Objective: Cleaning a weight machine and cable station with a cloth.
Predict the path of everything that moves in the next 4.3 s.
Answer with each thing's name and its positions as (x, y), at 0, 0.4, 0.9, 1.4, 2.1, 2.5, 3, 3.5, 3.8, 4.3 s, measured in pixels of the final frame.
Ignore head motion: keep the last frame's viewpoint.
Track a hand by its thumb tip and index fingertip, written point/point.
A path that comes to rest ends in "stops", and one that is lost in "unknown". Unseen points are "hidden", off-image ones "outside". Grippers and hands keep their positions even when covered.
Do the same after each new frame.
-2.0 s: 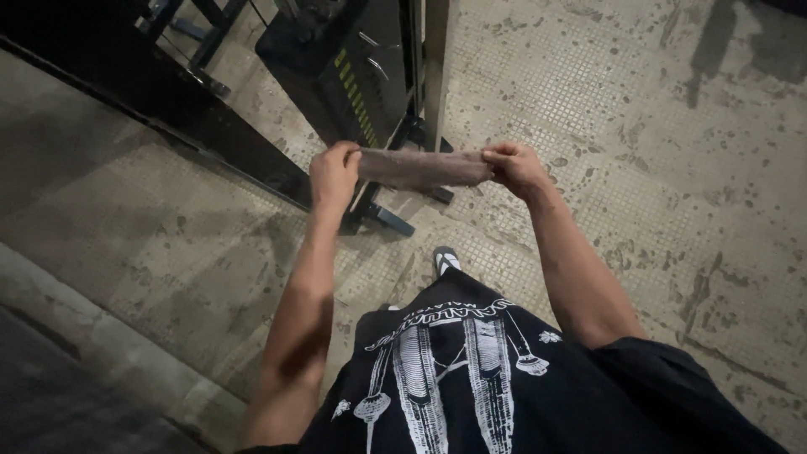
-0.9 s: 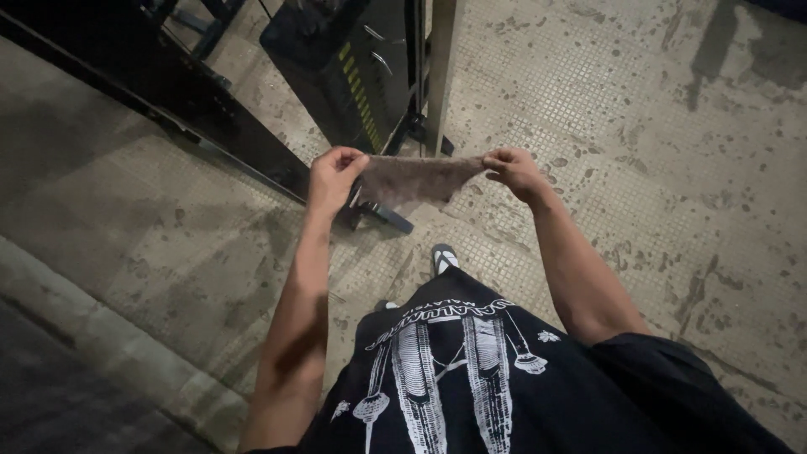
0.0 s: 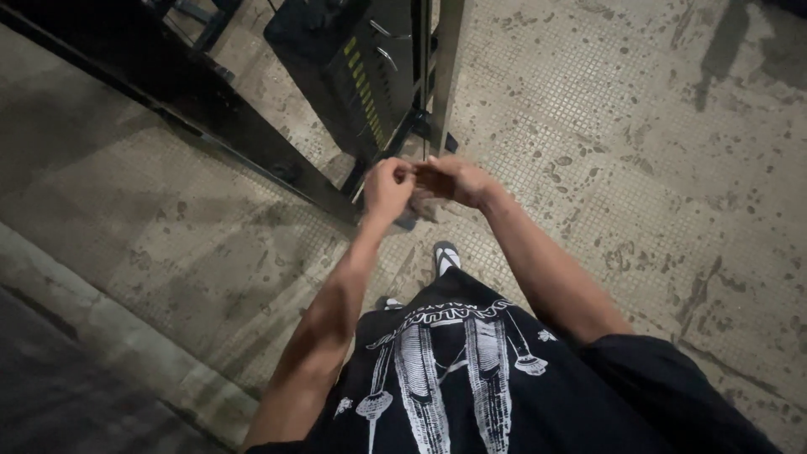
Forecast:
brown cleaning cloth: (425, 198) (416, 175) (419, 165) (400, 201) (387, 244) (389, 208) (397, 207) (404, 193) (391, 186) (410, 205)
left hand: (415, 176)/(407, 168) (402, 160)/(404, 152) (389, 149)/(412, 148) (402, 194)/(412, 188) (391, 238)/(398, 243) (387, 209)/(391, 206) (390, 208)/(387, 205) (400, 198)/(400, 195) stops
right hand: (433, 156)/(413, 169) (434, 180)/(428, 145) (444, 147)/(445, 152) (409, 168)/(407, 173) (389, 230)/(385, 227) (418, 212)/(416, 210) (400, 214)/(402, 211) (426, 211)/(427, 202) (408, 216)/(407, 204) (412, 221)/(412, 215)

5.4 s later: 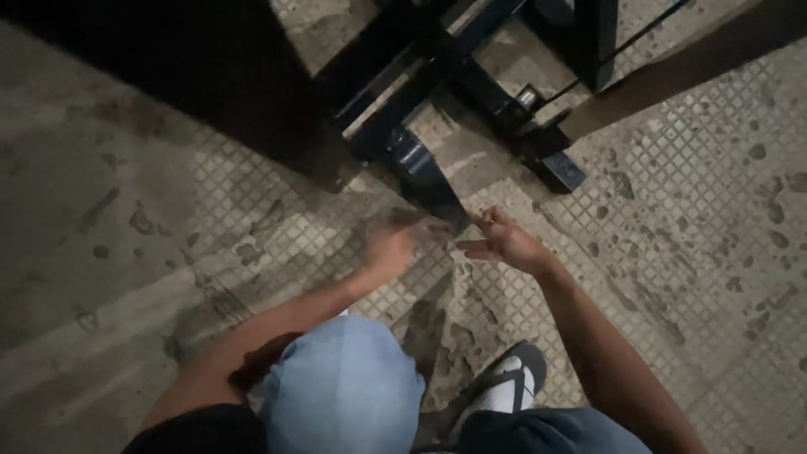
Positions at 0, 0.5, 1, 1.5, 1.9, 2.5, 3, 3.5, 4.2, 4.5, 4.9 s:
brown cleaning cloth: (427, 231) (398, 189) (403, 192) (409, 209) (429, 229) (436, 207) (436, 153) (455, 196) (406, 209) (430, 218) (452, 203)
left hand: (414, 241)/(422, 226) (414, 192)/(424, 201) (415, 182)/(419, 189) (391, 170)/(387, 170) (431, 210)/(436, 218) (421, 198)/(423, 172) (446, 175)/(449, 165) (449, 220)/(470, 202) (403, 224)/(405, 212) (407, 219)/(409, 200) (459, 203)/(462, 190)
right hand: (484, 227)/(483, 221) (479, 229)/(481, 224) (494, 233)/(495, 228) (499, 234)/(495, 232) (478, 223)/(464, 221) (516, 231)/(511, 238) (502, 222)/(493, 231) (516, 226)/(501, 232) (496, 214)/(488, 221) (480, 219)/(478, 220) (490, 214)/(487, 199)

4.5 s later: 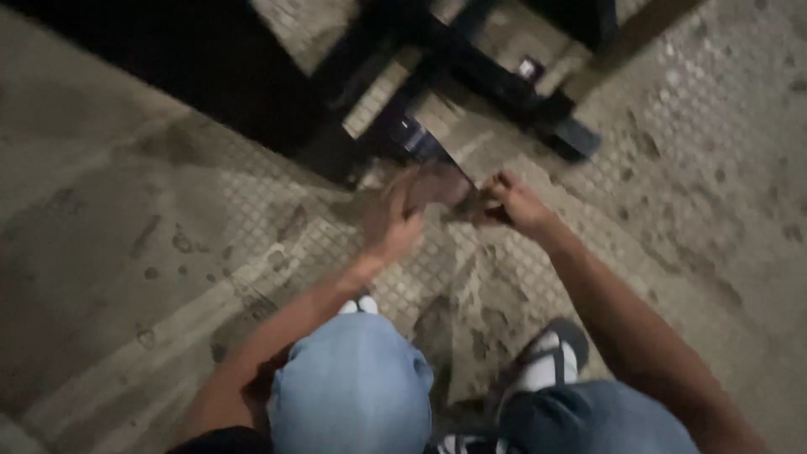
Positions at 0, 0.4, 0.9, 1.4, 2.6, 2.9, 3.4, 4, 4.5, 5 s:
brown cleaning cloth: (436, 185) (460, 173) (471, 165) outside (396, 56) (335, 64) (305, 166) (297, 161) (299, 160) (315, 182)
left hand: (414, 190)/(413, 171) (467, 172)/(468, 159) (456, 156)/(476, 132) outside (389, 33)/outside (388, 71)/(374, 26) (275, 158)/(282, 140) (279, 154)/(275, 140) (324, 141)/(274, 127) (325, 171)/(312, 155)
right hand: (488, 182)/(486, 184) (497, 176)/(493, 163) (492, 146)/(483, 134) (463, 80)/(456, 53) (422, 14)/(380, 25) (410, 28)/(363, 24) (397, 39)/(370, 73) (346, 32)/(357, 57) (351, 44)/(355, 67) (347, 48)/(361, 84)

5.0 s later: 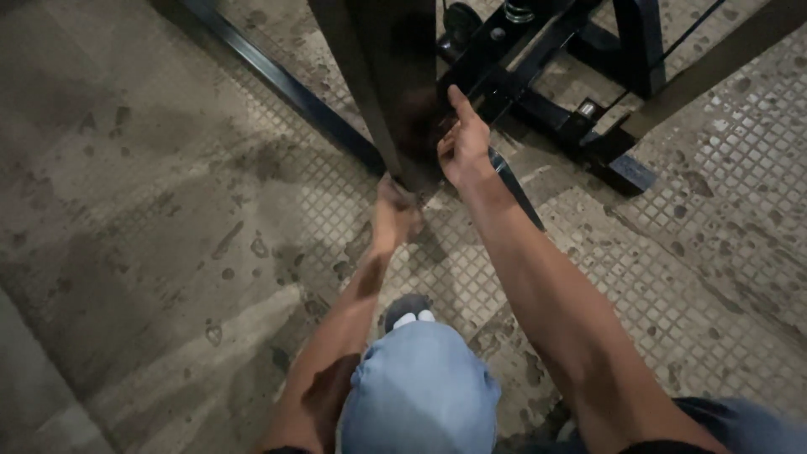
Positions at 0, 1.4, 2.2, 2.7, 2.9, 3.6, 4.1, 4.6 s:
brown cleaning cloth: (402, 201) (387, 175) (389, 167) (398, 176) (386, 175) (290, 7) (338, 86) hidden
left hand: (413, 191)/(402, 178) (383, 166)/(375, 156) (391, 169)/(385, 158) (399, 173)/(397, 158) (384, 175)/(388, 154) outside (285, 16)/outside unknown
right hand: (455, 90)/(461, 118) (464, 84)/(438, 94) (469, 83)/(445, 88) (478, 81)/(442, 91) (476, 88)/(450, 96) (462, 75)/(452, 91) (449, 63)/(451, 88) outside

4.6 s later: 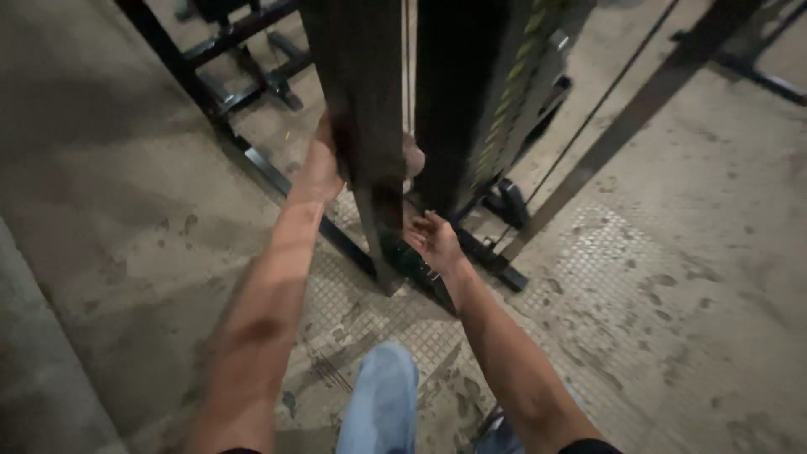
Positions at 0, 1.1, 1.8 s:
brown cleaning cloth: (411, 156) hidden outside
right hand: (430, 212)/(422, 222) outside outside

